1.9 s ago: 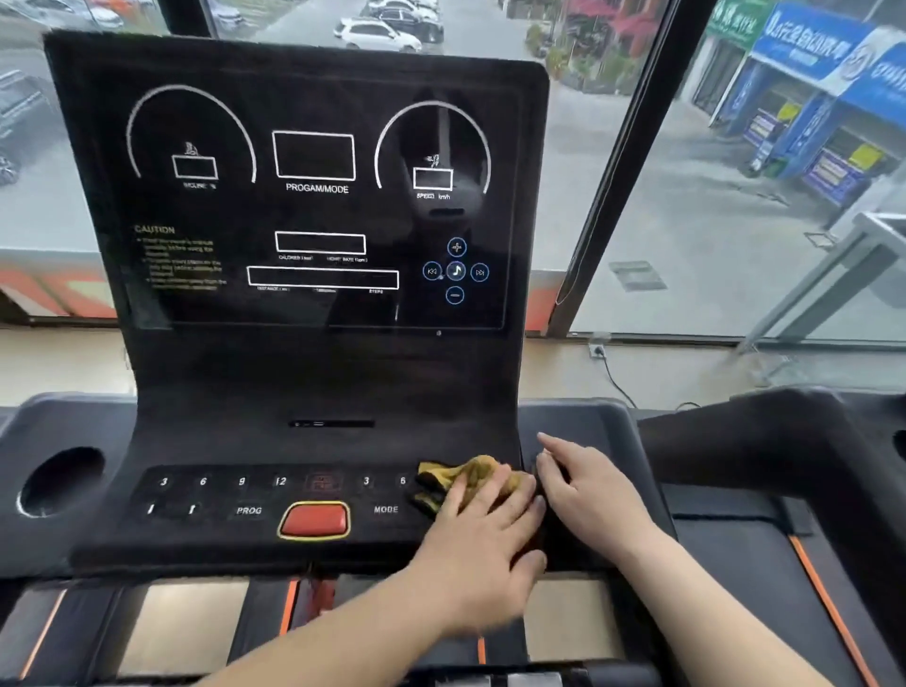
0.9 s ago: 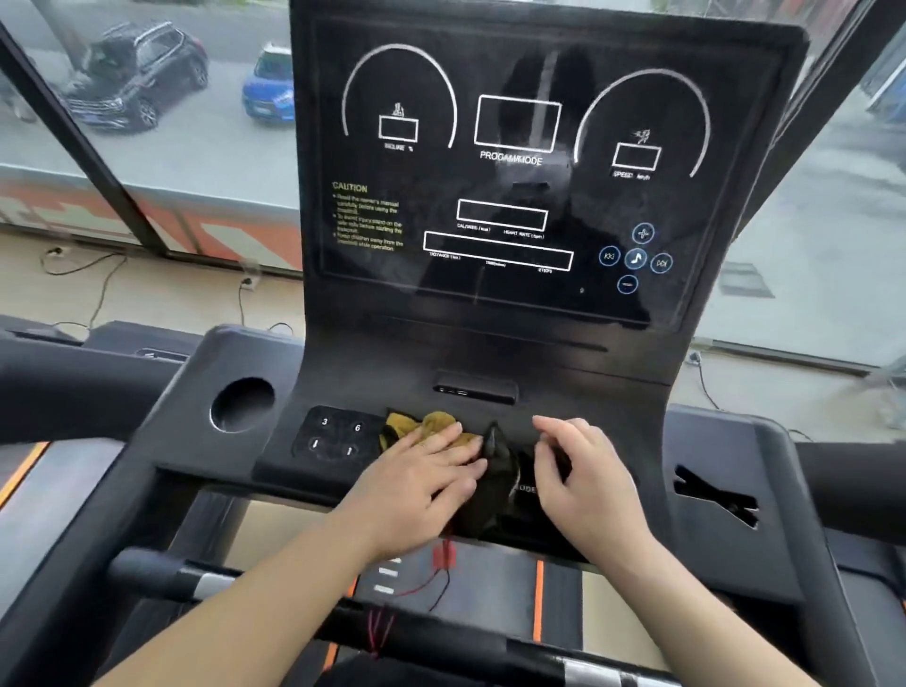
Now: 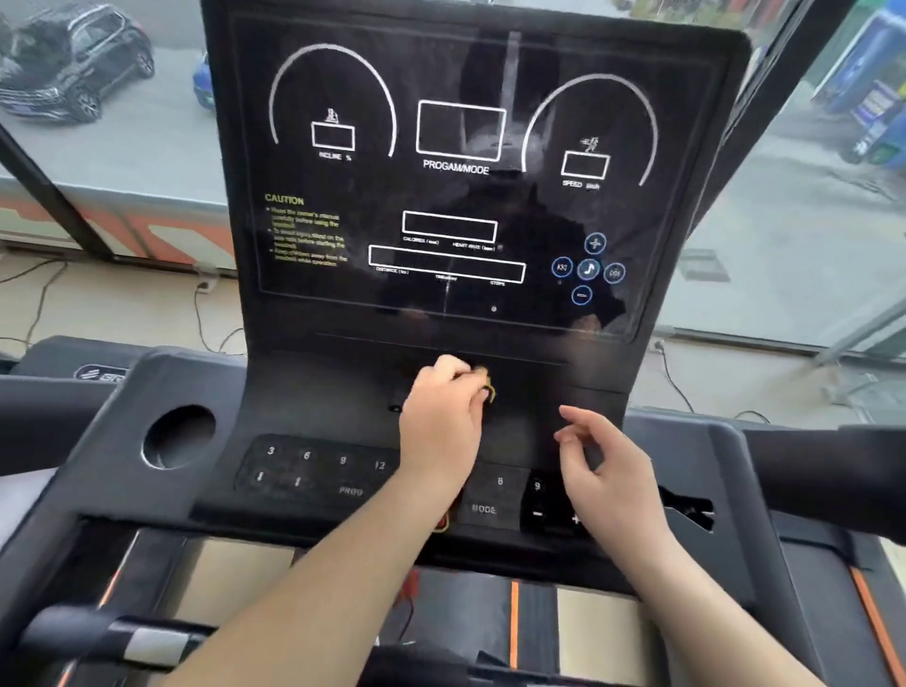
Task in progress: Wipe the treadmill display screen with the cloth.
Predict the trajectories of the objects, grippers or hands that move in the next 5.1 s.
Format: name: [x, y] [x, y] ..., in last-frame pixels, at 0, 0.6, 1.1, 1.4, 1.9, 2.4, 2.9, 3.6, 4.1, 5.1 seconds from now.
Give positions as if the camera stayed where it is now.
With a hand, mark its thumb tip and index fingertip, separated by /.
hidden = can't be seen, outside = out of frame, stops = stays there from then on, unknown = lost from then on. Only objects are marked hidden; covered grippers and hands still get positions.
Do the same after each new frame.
yellow and black cloth: [483, 385] [623, 453] [546, 514] [470, 498] [229, 433] [272, 359] [294, 248] [641, 235] [694, 125] [267, 189]
left hand: [473, 393]/[477, 386] [620, 433]/[628, 415] [633, 566]/[647, 519] [567, 545]/[562, 479] [307, 435]/[315, 389] [288, 361]/[278, 359] [333, 275]/[334, 265] [648, 306]/[679, 276] [707, 212]/[755, 142] [272, 257]/[296, 207]
right hand: [566, 438]/[558, 412] [645, 465]/[650, 475] [673, 509]/[654, 485] [615, 500]/[596, 477] [380, 428]/[365, 418] [369, 347]/[354, 338] [443, 295]/[428, 279] [717, 265]/[693, 250] [794, 174]/[725, 178] [315, 236]/[328, 199]

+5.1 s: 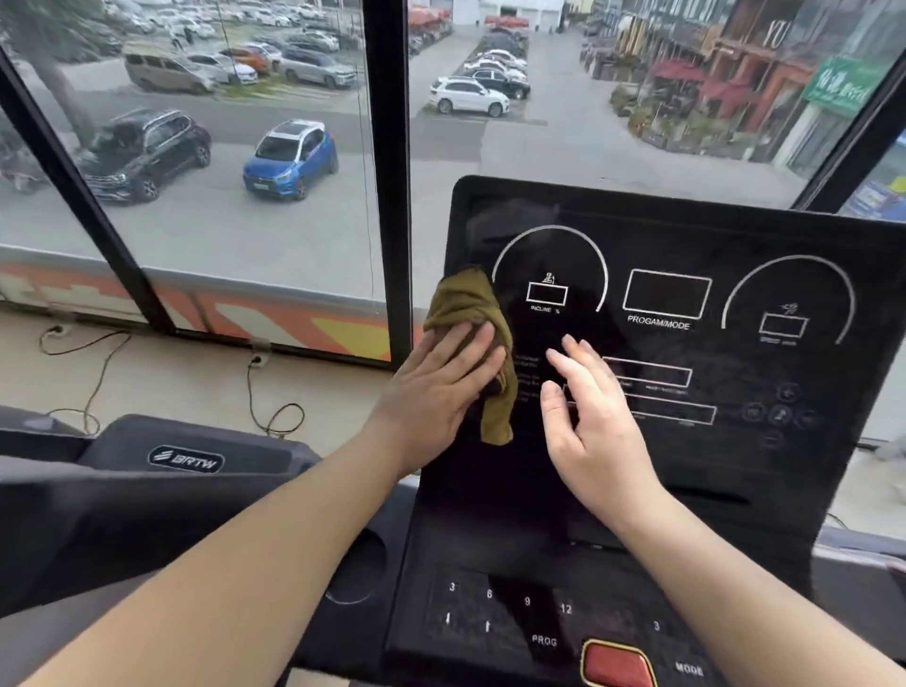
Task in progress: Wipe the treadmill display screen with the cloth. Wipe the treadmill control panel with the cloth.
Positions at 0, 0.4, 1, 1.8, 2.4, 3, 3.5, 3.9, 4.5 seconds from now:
yellow and black cloth: [470, 333] [517, 570] outside hidden hidden hidden hidden outside outside
left hand: [469, 394]/[495, 349] [510, 540]/[523, 517] outside unknown
right hand: [547, 390]/[548, 353] [579, 544]/[562, 525] outside unknown

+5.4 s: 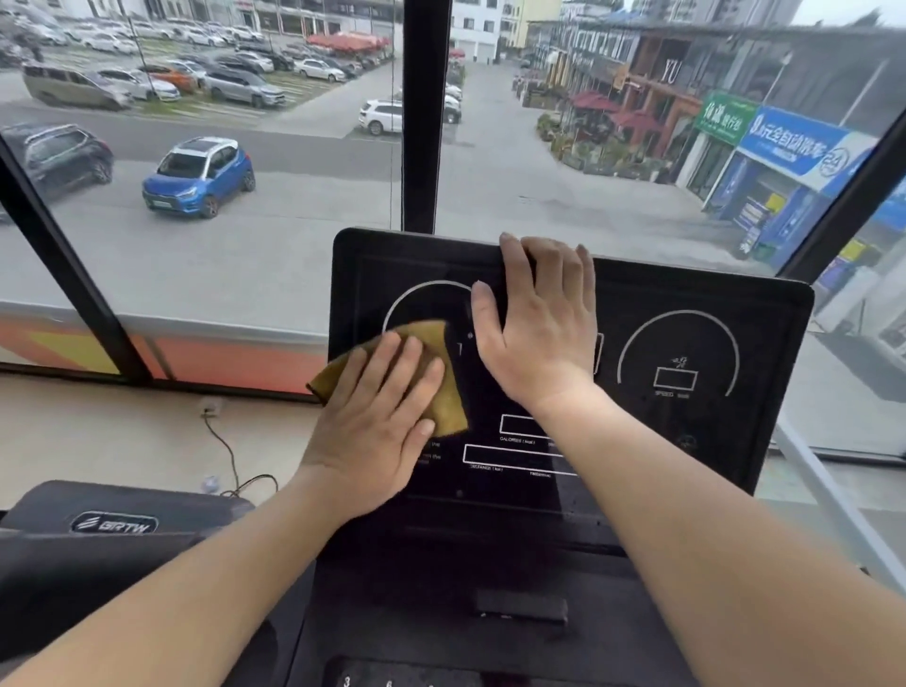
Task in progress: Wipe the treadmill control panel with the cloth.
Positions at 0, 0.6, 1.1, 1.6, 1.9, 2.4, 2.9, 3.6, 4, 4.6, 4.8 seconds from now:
yellow and black cloth: [402, 375] [420, 421] [517, 303] [571, 301] [618, 456] [667, 340] [698, 333] [715, 449] [701, 418] [720, 387] [714, 441]
left hand: [422, 419]/[431, 358] [428, 462]/[457, 414] [531, 343]/[551, 285] [585, 331]/[607, 275] [608, 479]/[650, 441] [668, 377]/[704, 329] [731, 378]/[727, 306] [708, 479]/[745, 435] [701, 450]/[733, 398] [726, 420]/[755, 367] [728, 481]/[746, 423]
right hand: [487, 286]/[515, 244] [505, 295]/[512, 239] [672, 313]/[677, 259] [687, 310]/[685, 261] [708, 313]/[690, 259] [761, 312]/[747, 265] [799, 302]/[757, 269] [775, 326]/[760, 272] [802, 321]/[804, 270] [808, 338]/[829, 280] [803, 372]/[817, 316]

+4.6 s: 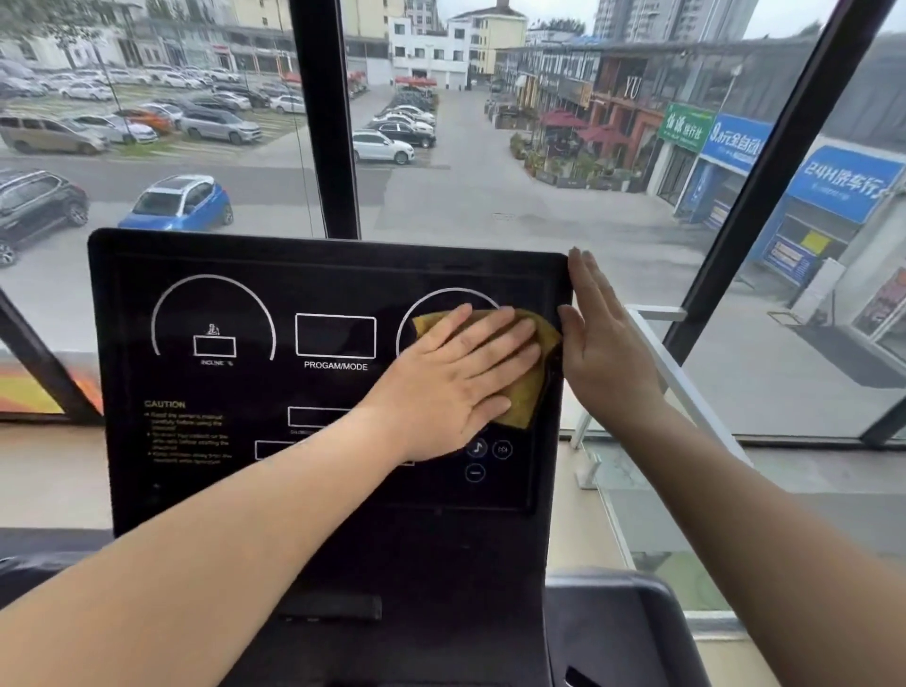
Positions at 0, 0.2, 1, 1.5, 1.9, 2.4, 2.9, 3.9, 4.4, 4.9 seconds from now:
yellow and black cloth: [495, 361] [501, 417] [468, 468] [354, 478] [302, 467] [179, 498] [131, 607] [100, 674] [88, 676] outside
left hand: [503, 395]/[526, 339] [515, 456]/[528, 396] [468, 497]/[494, 445] [349, 508]/[380, 460] [311, 505]/[331, 446] [194, 539]/[209, 477] [127, 658]/[161, 574] [58, 666]/[93, 595] outside/[24, 683] outside/[47, 656]
right hand: [568, 306]/[579, 248] [572, 341]/[581, 285] [543, 420]/[540, 381] [453, 476]/[496, 419] [388, 499]/[418, 442] [278, 553]/[296, 487] [224, 633]/[223, 587] outside/[78, 657] outside/[53, 666] outside/[59, 681]

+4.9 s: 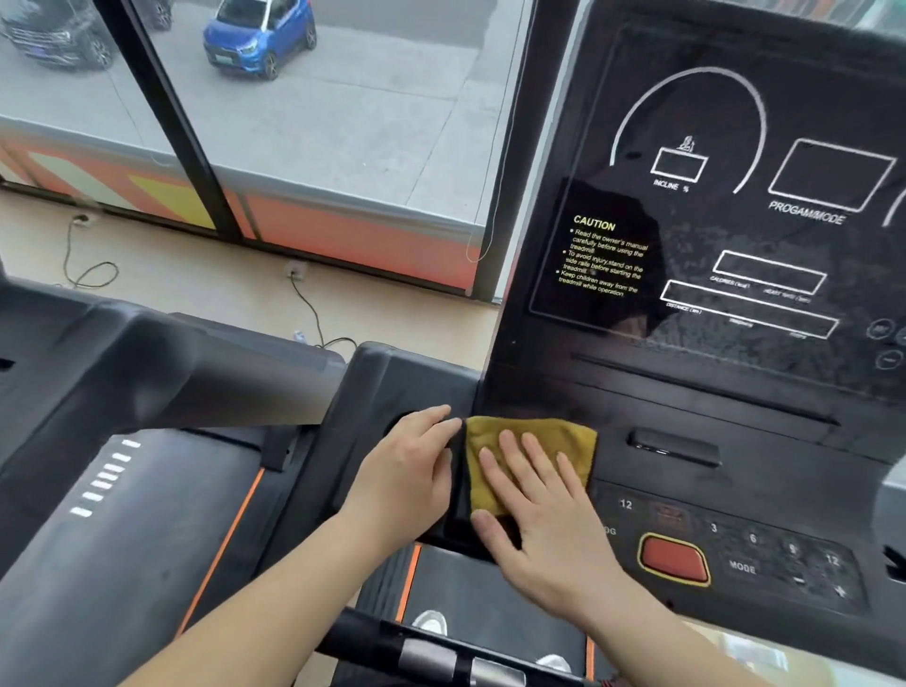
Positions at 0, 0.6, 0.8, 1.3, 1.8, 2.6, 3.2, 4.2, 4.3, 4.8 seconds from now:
yellow and black cloth: [531, 459] [579, 410] [571, 418] [543, 326] [668, 346] [662, 371] [863, 428] [815, 542] [828, 553] [882, 518]
left hand: [440, 456]/[454, 426] [492, 435]/[511, 405] [520, 455]/[548, 411] [565, 367]/[562, 299] [668, 407]/[712, 366] [689, 410]/[706, 392] [904, 467]/outside [864, 561]/[860, 526] [832, 540]/[848, 527] [722, 482]/[746, 484]
right hand: [483, 505]/[481, 447] [545, 445]/[539, 401] [554, 460]/[538, 413] [659, 386]/[646, 367] [780, 416]/[766, 395] [770, 446]/[759, 421] outside [905, 545]/[883, 511] [872, 553]/[848, 522] [828, 487]/[869, 456]

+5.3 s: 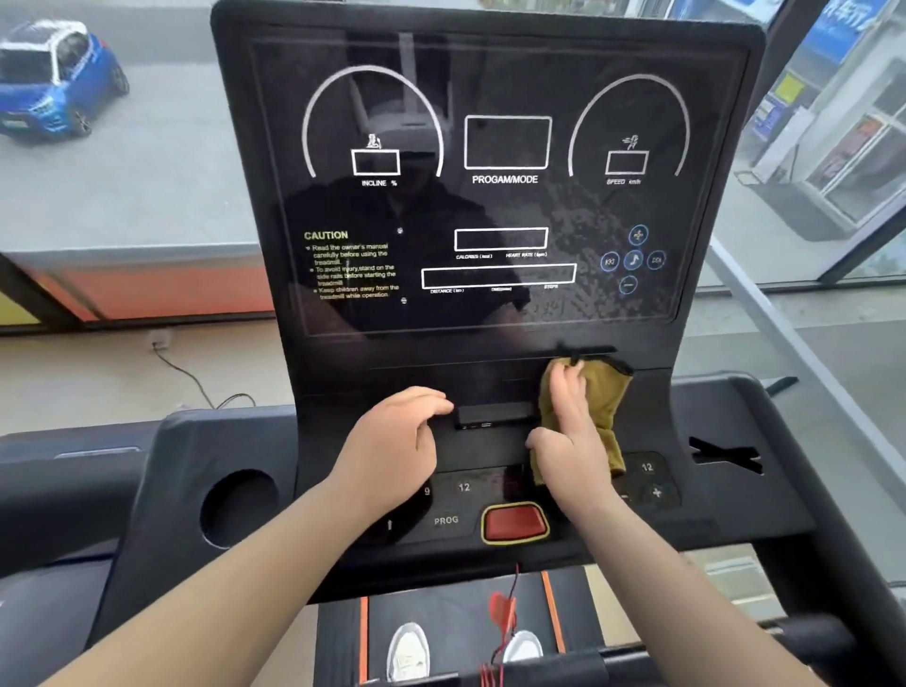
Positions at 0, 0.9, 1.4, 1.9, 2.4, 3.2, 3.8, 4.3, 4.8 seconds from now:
yellow and black cloth: [583, 414] [369, 460] [391, 428] [523, 402] [402, 440] [448, 490] [500, 496] [654, 448] [651, 433]
left hand: [410, 425]/[448, 409] [331, 462]/[355, 435] [396, 453]/[411, 401] [505, 417]/[543, 387] [401, 449]/[417, 406] [468, 500]/[449, 458] [548, 517]/[517, 473] [675, 461]/[665, 421] [681, 461]/[665, 415]
right hand: [533, 437]/[555, 358] [416, 455]/[360, 438] [517, 449]/[469, 423] [578, 460]/[534, 430] [507, 457]/[466, 439] [554, 492]/[529, 469] [605, 504]/[580, 478] [741, 486]/[720, 463] [748, 474]/[727, 452]

